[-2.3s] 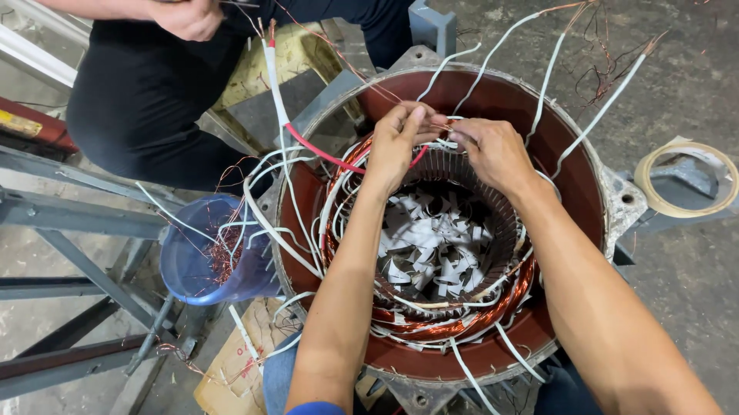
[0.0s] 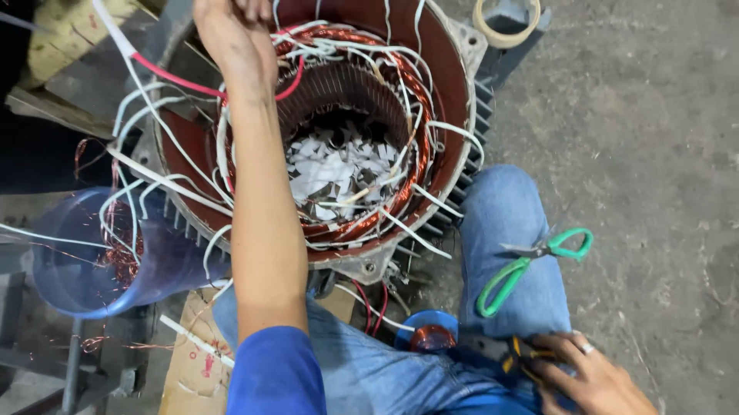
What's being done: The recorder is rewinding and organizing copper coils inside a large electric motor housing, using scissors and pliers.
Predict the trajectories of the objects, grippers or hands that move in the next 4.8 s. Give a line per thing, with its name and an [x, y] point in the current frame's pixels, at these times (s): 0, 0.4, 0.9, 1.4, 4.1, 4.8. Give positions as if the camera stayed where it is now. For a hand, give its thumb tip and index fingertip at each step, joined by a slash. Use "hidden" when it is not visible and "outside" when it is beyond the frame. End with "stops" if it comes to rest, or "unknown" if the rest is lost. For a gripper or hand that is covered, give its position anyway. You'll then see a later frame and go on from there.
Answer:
black and yellow pliers: [510, 356] [656, 235] outside outside hidden hidden
left hand: outside outside outside outside [284, 334]/[282, 309] [421, 332]/[424, 297]
right hand: [553, 387]/[539, 363] [629, 279]/[593, 250] [374, 28]/[360, 16] [362, 24]/[387, 35] unknown

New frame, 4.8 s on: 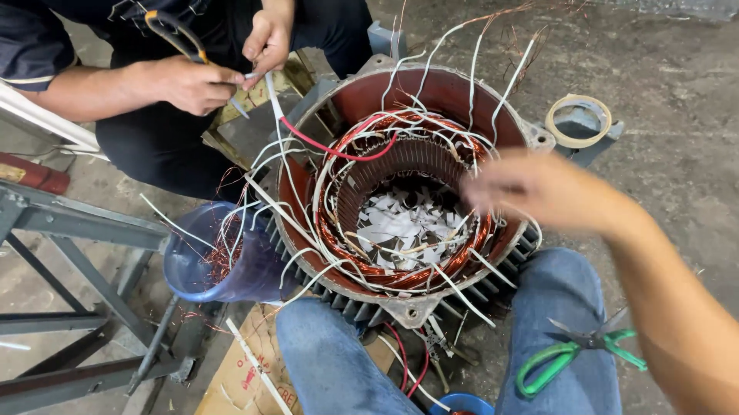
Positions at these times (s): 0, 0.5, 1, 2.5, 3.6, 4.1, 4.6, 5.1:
copper wire lead with white sleeve: [416, 103] [421, 104] [418, 99] [400, 121] [401, 119] [400, 125] [401, 123] [402, 117]
left hand: [455, 383]/[463, 354] [402, 163]/[399, 166] [421, 112]/[410, 116] [381, 117]/[395, 120] [378, 119]/[386, 121] [366, 124]/[381, 127] [360, 114]/[379, 121] [380, 115]/[384, 120]
right hand: [479, 216]/[474, 209] [423, 118]/[420, 102] [427, 100]/[420, 99] [413, 126]/[409, 123] stops

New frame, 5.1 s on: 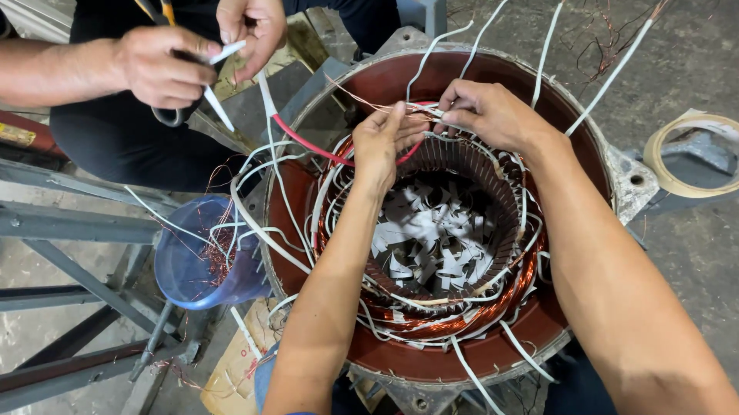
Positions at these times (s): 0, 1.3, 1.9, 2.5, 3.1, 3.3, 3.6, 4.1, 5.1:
copper wire lead with white sleeve: [430, 113] [434, 113] [433, 110] [429, 110] [433, 123] [435, 133] [436, 132] [435, 121] [439, 109]
left hand: [400, 104]/[405, 108] [417, 101]/[420, 97] [387, 102]/[404, 105] [395, 103]/[411, 107] [416, 113]/[425, 106] [426, 132]/[432, 138] [432, 136]/[436, 142] [411, 113]/[424, 124] [402, 113]/[416, 109]
right hand: [445, 121]/[441, 119] [449, 118]/[451, 114] [450, 104]/[455, 99] [447, 111]/[454, 100] [446, 121]/[451, 107] [447, 132]/[453, 119] [446, 136]/[455, 123] [446, 121]/[456, 110] [454, 109]/[466, 99]

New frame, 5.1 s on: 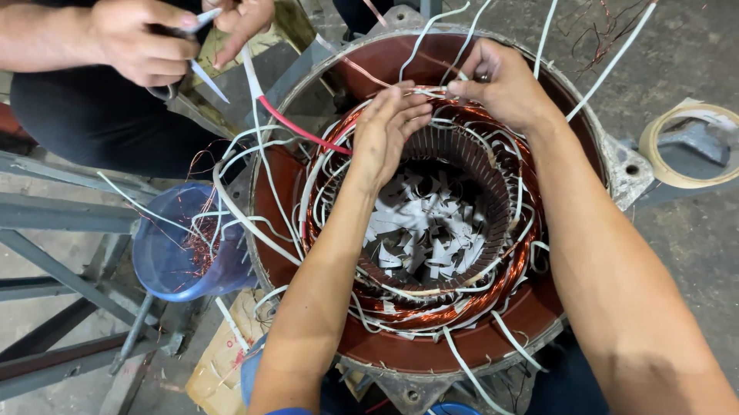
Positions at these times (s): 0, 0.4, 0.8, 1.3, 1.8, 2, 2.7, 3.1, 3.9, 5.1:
copper wire lead with white sleeve: [436, 92] [413, 91] [414, 91] [416, 99] [411, 104] [414, 106] [423, 101] [423, 108] [416, 105] [432, 87]
left hand: [398, 96]/[413, 92] [411, 99]/[413, 92] [407, 94]/[412, 88] [390, 88]/[412, 94] [388, 83]/[407, 93] [391, 86]/[410, 96] [413, 111]/[411, 97] [412, 113]/[411, 110] [408, 108]/[406, 102] unknown
right hand: [452, 92]/[465, 82] [429, 97]/[418, 86] [426, 110]/[413, 93] [427, 114]/[415, 100] [423, 121]/[418, 106] [429, 115]/[427, 108] [436, 106]/[435, 105] [438, 113]/[435, 109] [431, 109]/[426, 114] [451, 91]/[446, 99]

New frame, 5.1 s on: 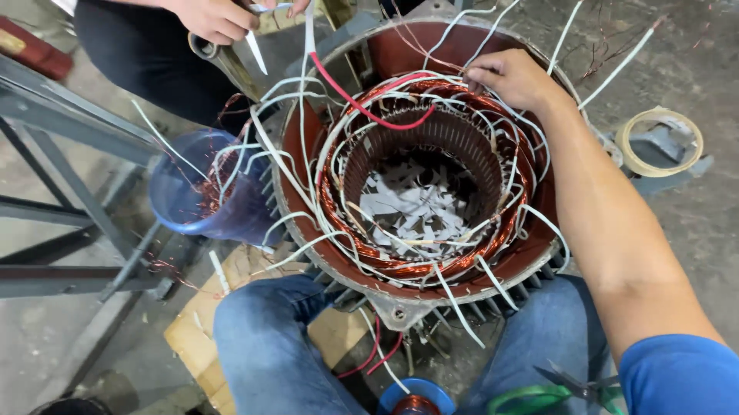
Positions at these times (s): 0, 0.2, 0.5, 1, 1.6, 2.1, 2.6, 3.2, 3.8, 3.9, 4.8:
right hand: [473, 76]/[467, 84] [475, 80]/[469, 87] [472, 76]/[467, 83] [470, 68]/[466, 77] [469, 75]/[465, 83] [469, 75]/[465, 85] [469, 72]/[466, 84] [474, 73]/[469, 83] [476, 78]/[463, 68] [478, 74]/[468, 62] [476, 79]/[470, 73]

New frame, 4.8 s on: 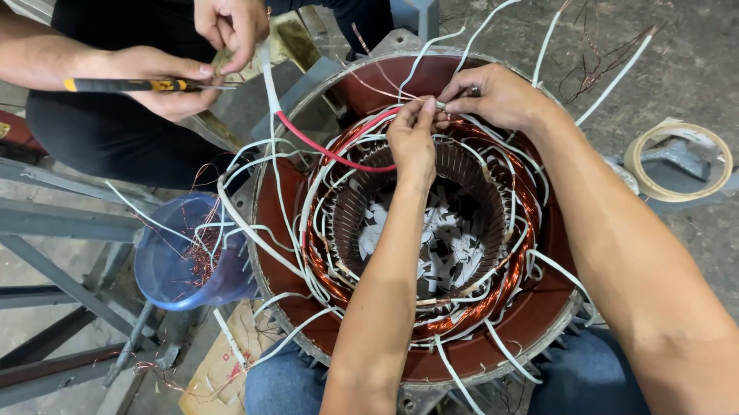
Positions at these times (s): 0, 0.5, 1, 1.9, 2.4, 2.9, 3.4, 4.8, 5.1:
copper wire lead with white sleeve: [436, 105] [423, 109] [410, 103] [422, 105] [421, 102] [423, 97] [421, 105] stops
left hand: [429, 101]/[434, 98] [418, 106]/[423, 104] [416, 104]/[420, 100] [414, 103]/[416, 102] [424, 101]/[428, 102] [455, 277]/[460, 257] [438, 273]/[432, 270] [428, 270]/[420, 273] [430, 271]/[421, 270]
right hand: [451, 109]/[443, 104] [446, 117]/[447, 115] [448, 100]/[446, 98] [463, 95]/[455, 92] [444, 111]/[426, 99] [444, 99]/[433, 90] [443, 107]/[432, 102] [447, 105]/[442, 110] [449, 107]/[446, 113]

